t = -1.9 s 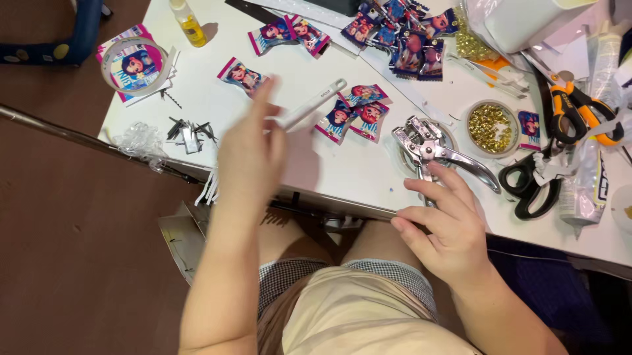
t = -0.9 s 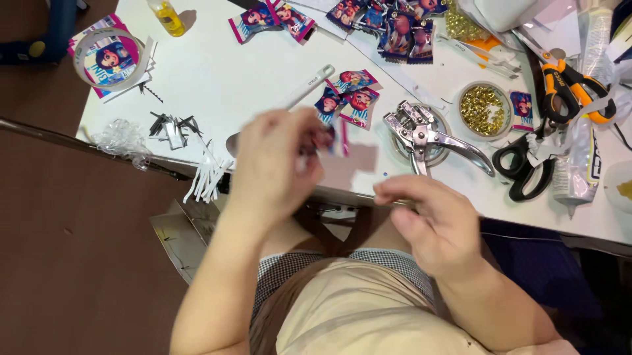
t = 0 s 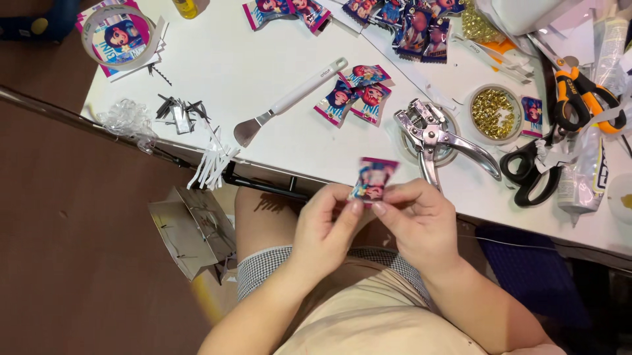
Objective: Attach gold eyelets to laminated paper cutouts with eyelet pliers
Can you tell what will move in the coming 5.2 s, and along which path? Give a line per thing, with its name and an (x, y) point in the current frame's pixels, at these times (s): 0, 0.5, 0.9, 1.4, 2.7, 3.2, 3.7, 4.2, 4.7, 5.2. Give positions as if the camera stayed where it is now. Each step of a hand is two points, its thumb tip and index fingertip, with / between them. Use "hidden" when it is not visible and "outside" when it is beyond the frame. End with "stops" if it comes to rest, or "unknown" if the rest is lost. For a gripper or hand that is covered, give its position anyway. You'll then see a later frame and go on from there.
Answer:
pink and blue laminated cartoon packet: (373, 179) (382, 193) (380, 197) (386, 201) (376, 173) (395, 186) (397, 189) (398, 186) (396, 189) (404, 196)
silver eyelet pliers: (433, 137) (433, 137) (433, 137) (433, 137) (424, 254) (427, 248) (429, 237) (429, 233) (426, 237) (413, 251)
left hand: (364, 209)/(364, 197) (362, 201)/(361, 209) (360, 194)/(355, 213) (368, 189)/(387, 171) (355, 141)/(399, 126) (389, 161)/(417, 147) (398, 172)/(422, 154) (401, 170)/(419, 156) (397, 171)/(414, 158) (404, 179)/(424, 167)
right hand: (381, 202)/(393, 196) (392, 201)/(408, 173) (391, 201)/(410, 176) (380, 213)/(401, 182) (498, 316)/(395, 256) (495, 311)/(397, 258) (505, 286)/(399, 240) (502, 280)/(400, 256) (496, 290)/(389, 249) (433, 315)/(382, 260)

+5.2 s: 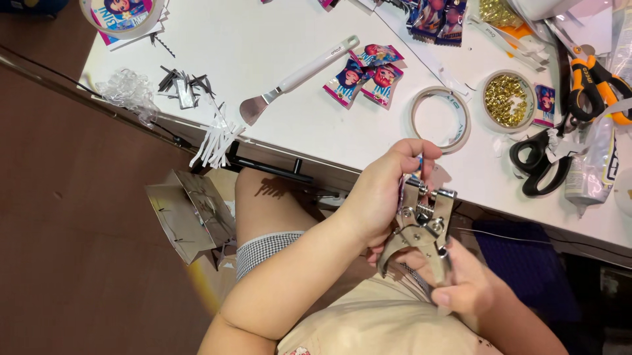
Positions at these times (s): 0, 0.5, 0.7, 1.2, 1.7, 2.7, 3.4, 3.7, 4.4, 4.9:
pink and blue laminated cartoon packet: (412, 179) (415, 180) (408, 176) (396, 190) (351, 165) (403, 164) (407, 191) (405, 185) (410, 192) (398, 186)
silver eyelet pliers: (420, 235) (415, 237) (411, 229) (423, 239) (456, 178) (442, 115) stops
left hand: (412, 163)/(433, 152) (417, 168)/(443, 167) (407, 162)/(434, 164) (403, 174)/(426, 158) (349, 151)/(363, 127) (386, 157)/(369, 154) (399, 189)/(409, 178) (400, 185)/(409, 173) (413, 203)/(417, 178) (400, 200)/(408, 168)
right hand: (439, 299)/(386, 245) (408, 293)/(382, 242) (411, 284)/(384, 233) (488, 286)/(385, 242) (449, 240)/(445, 173) (430, 172)/(435, 167) (421, 183)/(432, 183) (422, 189)/(424, 185) (423, 180)/(425, 183) (421, 188)/(429, 197)

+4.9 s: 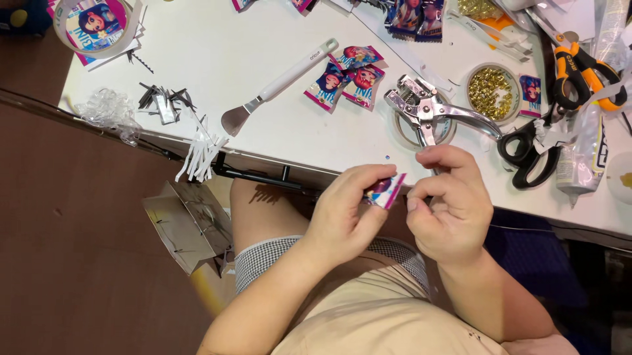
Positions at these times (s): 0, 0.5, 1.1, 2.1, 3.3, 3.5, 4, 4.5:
pink and blue laminated cartoon packet: (384, 189) (354, 162) (346, 115) (347, 117) stops
left hand: (387, 203)/(393, 170) (343, 171)/(361, 141) (347, 125)/(345, 87) (346, 131)/(346, 95) stops
right hand: (408, 189)/(416, 198) (439, 167)/(440, 160) (525, 89)/(510, 83) (512, 85)/(506, 76) (511, 92)/(505, 83) (509, 94)/(505, 83) (509, 90)/(507, 81) (509, 83)/(501, 72)

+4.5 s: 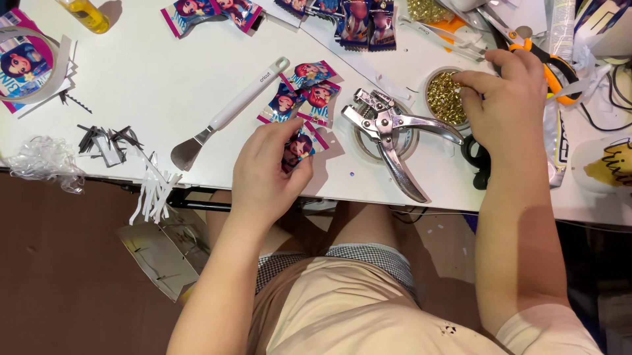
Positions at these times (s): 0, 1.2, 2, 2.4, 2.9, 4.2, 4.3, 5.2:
right hand: (468, 87)/(458, 76) (457, 91)/(447, 87) (455, 98)/(447, 94) (453, 100)/(450, 97) (450, 101)/(449, 99) (489, 83)/(485, 72) (488, 79)/(483, 75) (353, 142)/(354, 132)

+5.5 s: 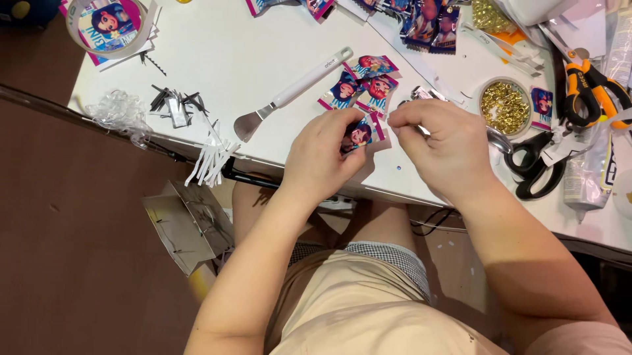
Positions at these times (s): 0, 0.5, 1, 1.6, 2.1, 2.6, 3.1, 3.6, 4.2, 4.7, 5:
pink and blue laminated cartoon packet: (361, 133) (357, 138) (354, 138) (352, 138) (359, 145) (365, 166) (345, 171) (346, 159) (363, 174) (376, 188) (385, 196)
silver eyelet pliers: (428, 106) (428, 106) (428, 106) (428, 106) (428, 106) (428, 106) (428, 106) (440, 208) (405, 263) (407, 274) (411, 279)
small gold eyelet: (389, 119) (372, 126) (370, 128) (367, 130) hidden hidden hidden hidden hidden hidden hidden
left hand: (362, 144)/(361, 115) (364, 148)/(362, 120) (356, 148)/(358, 120) (356, 146)/(359, 122) (360, 152)/(367, 127) (364, 171)/(385, 156) (332, 168)/(368, 171) (341, 167)/(362, 158) (363, 183)/(372, 173) (373, 191)/(385, 183) (384, 201)/(397, 187)
right hand: (399, 125)/(391, 123) (379, 132)/(374, 128) (374, 134)/(376, 121) (374, 131)/(375, 129) (375, 136)/(380, 127) (385, 202)/(391, 192) (426, 197)/(467, 114) (458, 260)/(415, 207) (471, 323)/(376, 268) (484, 322)/(385, 286) (496, 321)/(384, 278)

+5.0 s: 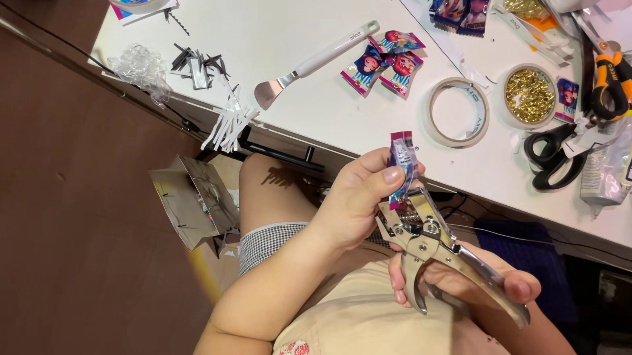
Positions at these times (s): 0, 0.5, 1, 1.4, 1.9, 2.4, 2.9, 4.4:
pink and blue laminated cartoon packet: (401, 170) (387, 140) (368, 109) (379, 118) (410, 136) (414, 135) (399, 124) (370, 76)
silver eyelet pliers: (427, 246) (429, 223) (487, 139) (467, 104) (472, 106) stops
left hand: (401, 173)/(414, 162) (396, 146)/(406, 140) (363, 107)/(381, 112) (377, 114)/(391, 113) (406, 132)/(428, 130) (411, 134)/(430, 133) (410, 122)/(421, 117) (373, 81)/(375, 61)
right hand: (510, 291)/(395, 250) (508, 272)/(402, 231) (472, 205)/(483, 141) (447, 151)/(481, 105) (436, 156)/(434, 152) (436, 174)/(435, 149) (477, 164)/(469, 149) (532, 93)/(519, 86)

